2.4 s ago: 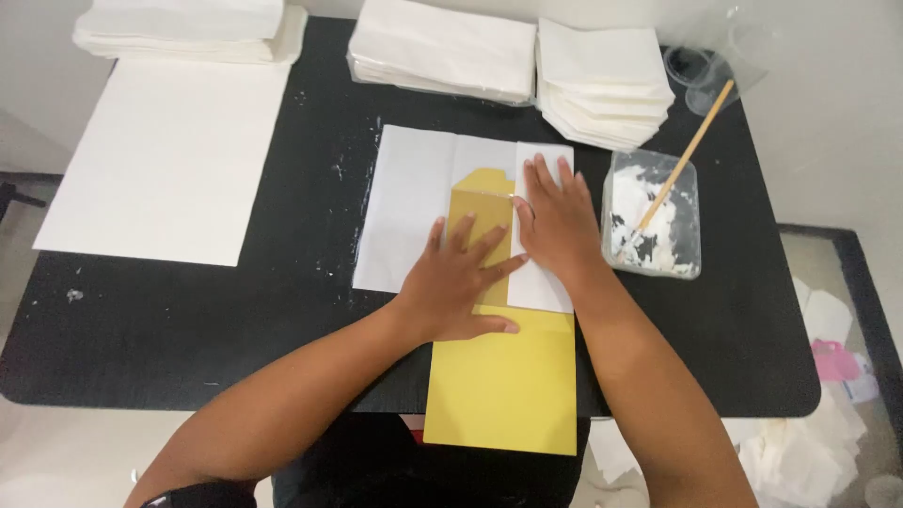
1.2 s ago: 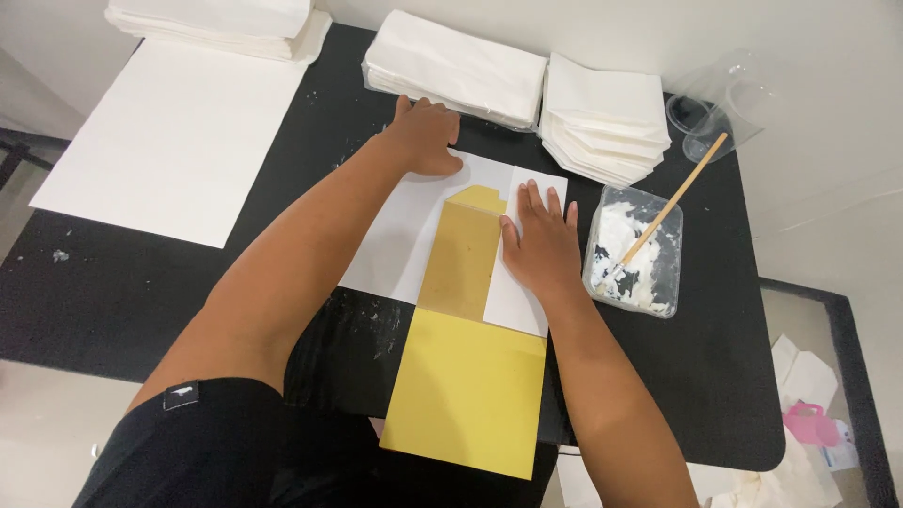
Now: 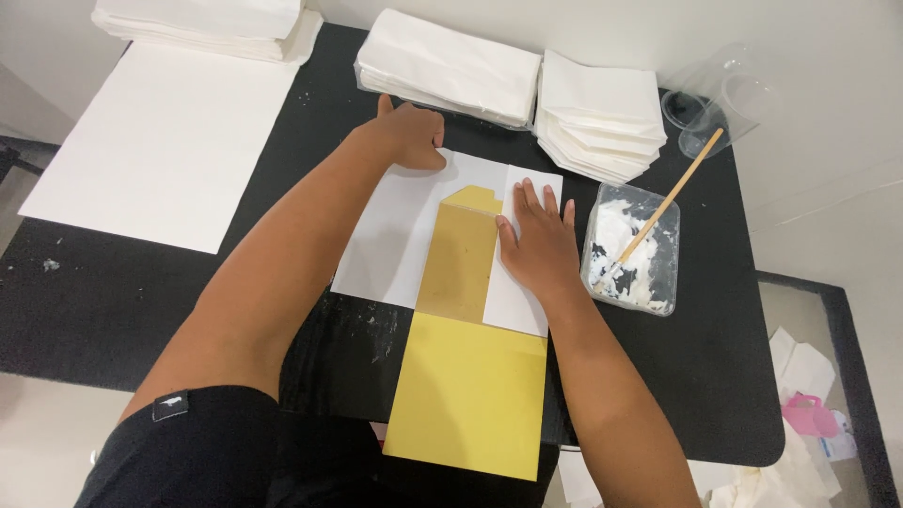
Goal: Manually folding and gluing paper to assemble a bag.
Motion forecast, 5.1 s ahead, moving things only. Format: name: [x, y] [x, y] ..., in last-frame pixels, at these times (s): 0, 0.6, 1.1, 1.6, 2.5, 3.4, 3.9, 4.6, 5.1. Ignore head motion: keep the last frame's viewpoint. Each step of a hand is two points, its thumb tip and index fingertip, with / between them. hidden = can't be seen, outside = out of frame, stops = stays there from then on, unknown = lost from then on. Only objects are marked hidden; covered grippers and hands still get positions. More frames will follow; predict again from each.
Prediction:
white paper sheet (bag): [420, 219] [418, 217] [422, 214] [473, 200] [491, 232] [491, 232] [496, 259] [493, 235] [461, 234]
yellow cardboard template: [471, 356] [471, 356] [471, 356] [471, 356] [471, 356] [471, 356] [471, 356] [471, 356] [436, 373]
left hand: [436, 160]/[434, 153] [383, 181]/[363, 122] [392, 295]/[328, 208] [428, 275]/[416, 221] [474, 299]/[476, 243] [498, 330]/[505, 275] [525, 214]/[531, 175] [478, 368]/[497, 307] [431, 373]/[447, 307]
right hand: [502, 219]/[518, 186] [502, 215]/[521, 181] [514, 212]/[522, 182] [521, 230]/[536, 178] [533, 233]/[541, 178] [525, 230]/[538, 181] [533, 215]/[539, 176] [536, 226]/[540, 168] [508, 217]/[510, 180]

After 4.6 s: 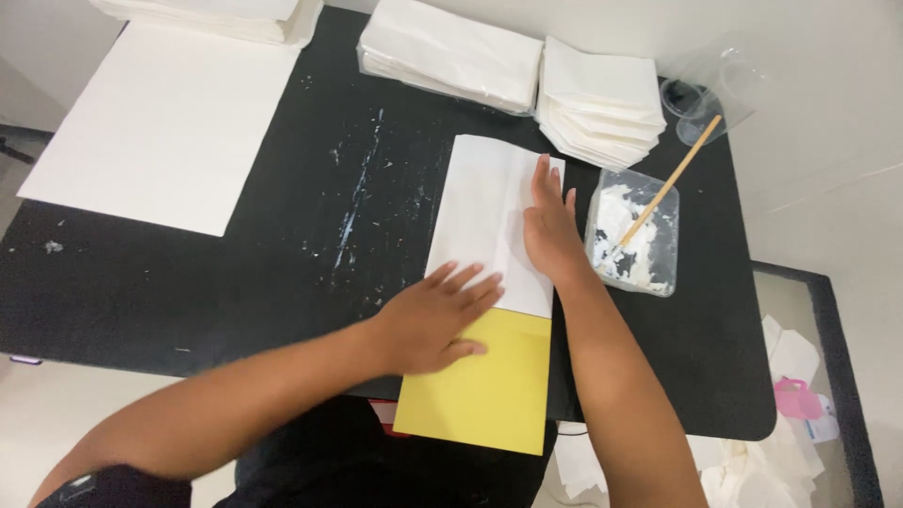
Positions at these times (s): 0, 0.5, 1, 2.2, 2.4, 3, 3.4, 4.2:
white paper sheet (bag): [494, 223] [463, 221] [471, 235] [469, 230] [476, 235] [478, 235] [477, 243] [469, 235]
yellow cardboard template: [487, 361] [442, 356] [446, 347] stops
left hand: [481, 352]/[499, 294] [436, 357]/[450, 293] [488, 185]/[494, 160] [485, 177]/[489, 149] [480, 237]/[491, 202] [474, 243]/[486, 212] [493, 217]/[496, 179] [493, 190]/[497, 160]
right hand: [535, 214]/[539, 157] [508, 205]/[509, 169] stops

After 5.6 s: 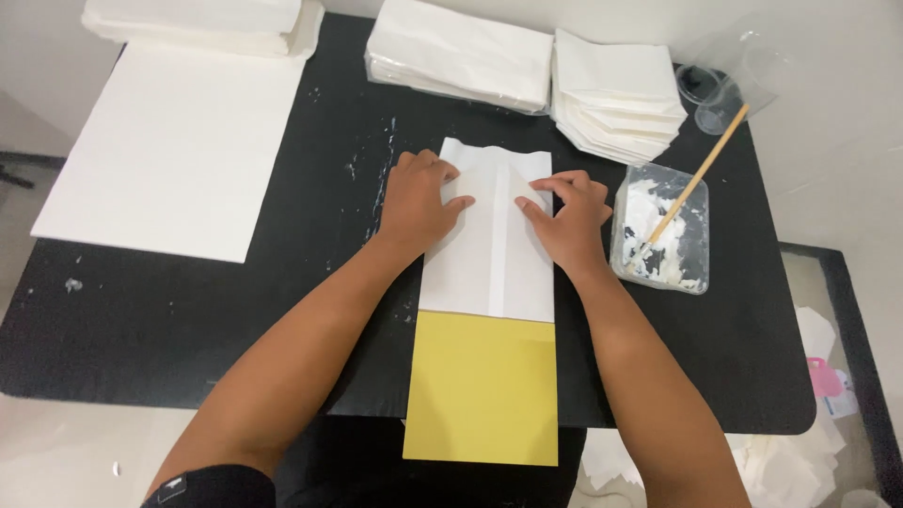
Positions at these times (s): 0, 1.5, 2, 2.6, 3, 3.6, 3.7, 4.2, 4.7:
white paper sheet (bag): [491, 229] [493, 244] [493, 247] [501, 254] [497, 256] [493, 245] [494, 245] [508, 258] [512, 260]
left hand: [466, 198]/[453, 177] [474, 210]/[492, 195] [501, 233]/[503, 200] [499, 245]/[499, 230] [499, 241]/[503, 222] [497, 231]/[502, 220] [504, 222]/[507, 218] [518, 218]/[509, 212] [524, 235]/[515, 188]
right hand: [523, 203]/[534, 192] [526, 215]/[518, 199] [542, 228]/[518, 195] [537, 221]/[534, 183] [539, 221]/[535, 185] [538, 224]/[532, 186] [540, 224]/[533, 186] [551, 218]/[544, 177] [533, 204]/[526, 174]

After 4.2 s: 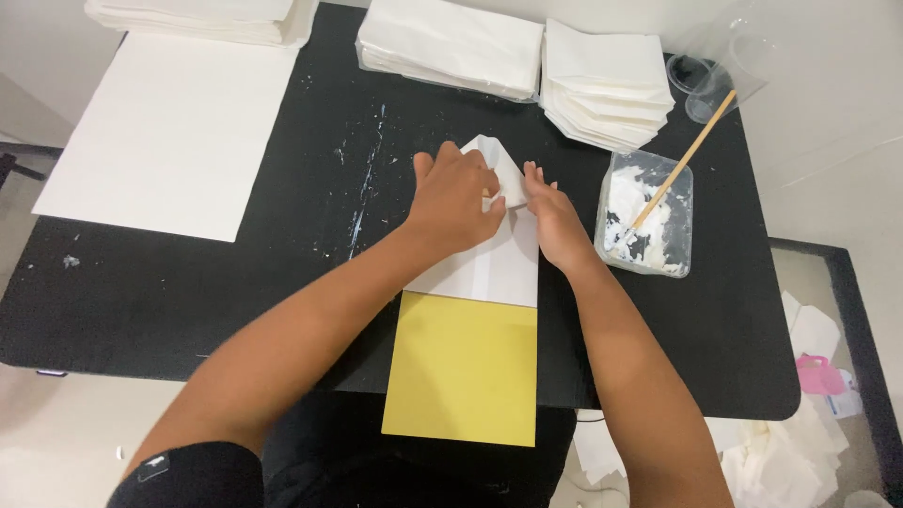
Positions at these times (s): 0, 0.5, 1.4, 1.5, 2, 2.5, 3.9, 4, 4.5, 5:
white paper sheet (bag): [491, 243] [492, 243] [476, 218] [478, 220] [474, 224] [478, 226] [475, 225] [473, 226] [475, 224] [480, 225]
left hand: [498, 201]/[490, 196] [502, 217]/[494, 170] [465, 263]/[476, 224] [452, 258]/[470, 228] [492, 200]/[493, 146] [485, 242]/[504, 152] [468, 281]/[466, 218] [464, 293]/[465, 232] [494, 230]/[502, 159] [485, 245]/[504, 157]
right hand: [534, 204]/[529, 165] [514, 188]/[510, 161] [471, 224]/[503, 173] [470, 229]/[503, 175] [466, 240]/[501, 176] [490, 204]/[507, 171] [474, 232]/[503, 174] [474, 233]/[502, 174] [474, 236]/[504, 172] [493, 207]/[533, 162]

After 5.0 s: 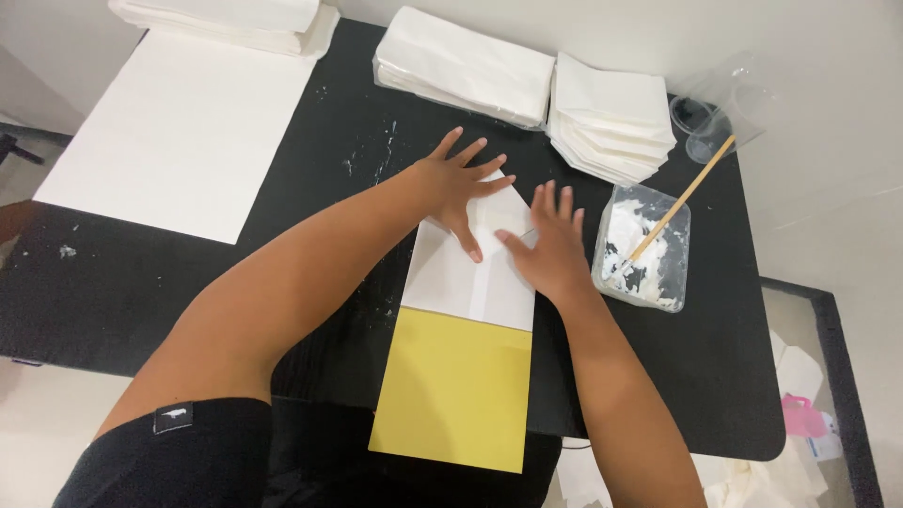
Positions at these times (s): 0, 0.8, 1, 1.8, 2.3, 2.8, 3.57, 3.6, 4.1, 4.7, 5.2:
white paper sheet (bag): [483, 246] [485, 254] [477, 250] [470, 247] [468, 246] [471, 250] [473, 248] [474, 247] [477, 250] [476, 265] [478, 295]
yellow cardboard template: [457, 364] [457, 364] [457, 364] [457, 364] [457, 364] [457, 364] [457, 364] [457, 364] [451, 368] [458, 402] [491, 436]
left hand: [486, 266]/[510, 181] [471, 292]/[485, 247] [450, 288]/[468, 271] [452, 237]/[463, 220] [451, 239]/[456, 222] [461, 236]/[464, 220] [462, 220]/[468, 213] [463, 220]/[469, 214] [466, 216]/[461, 183] [474, 231]/[465, 221] [481, 230]/[478, 222]
right hand: [496, 229]/[538, 188] [510, 235]/[494, 230] [507, 245]/[489, 233] [483, 256]/[478, 254] [479, 256]/[479, 259] [490, 218]/[488, 214] [484, 205]/[483, 196] [484, 206]/[483, 195] [492, 217]/[522, 198] [485, 223]/[518, 184] [478, 254]/[501, 190]

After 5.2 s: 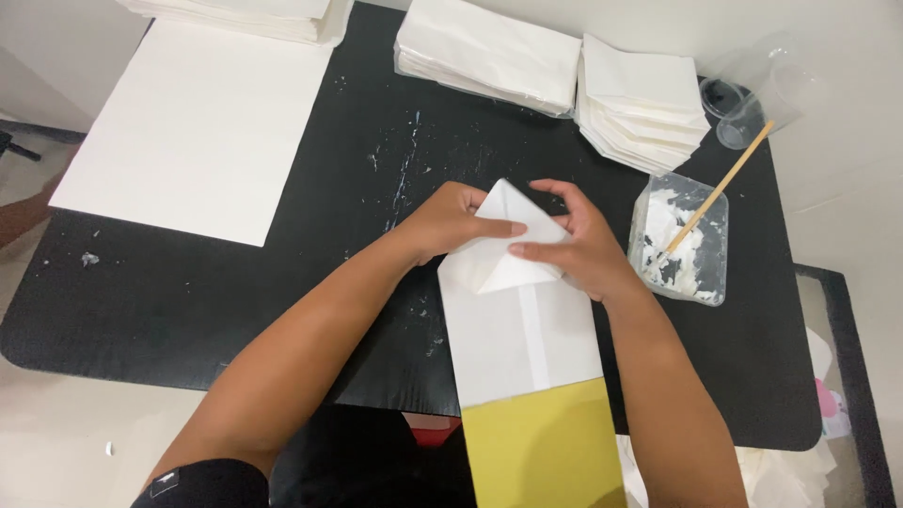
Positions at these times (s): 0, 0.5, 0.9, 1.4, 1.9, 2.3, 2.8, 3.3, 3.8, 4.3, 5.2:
white paper sheet (bag): [519, 296] [503, 318] [510, 320] [530, 300] [531, 300] [510, 316] [507, 317] [523, 296] [521, 287] [517, 284] [511, 278]
yellow cardboard template: [540, 440] [542, 449] [543, 448] [546, 435] [542, 435] [539, 445] [538, 446] [530, 429] [517, 423] [513, 421] [505, 413]
left hand: [524, 230]/[516, 220] [523, 233]/[515, 227] [511, 235]/[519, 231] [509, 220]/[511, 216] [512, 221]/[520, 206] [524, 227]/[533, 212] [512, 241]/[521, 234] [522, 227]/[539, 186] [523, 228]/[516, 196] [518, 232]/[515, 185] [518, 227]/[508, 214]
right hand: [519, 255]/[538, 186] [502, 270]/[514, 205] [502, 265]/[518, 200] [526, 253]/[546, 186] [528, 249]/[547, 183] [505, 261]/[518, 192] [503, 262]/[516, 197] [534, 246]/[551, 182] [537, 240]/[560, 178] [543, 220]/[557, 178] [568, 197]/[561, 179]

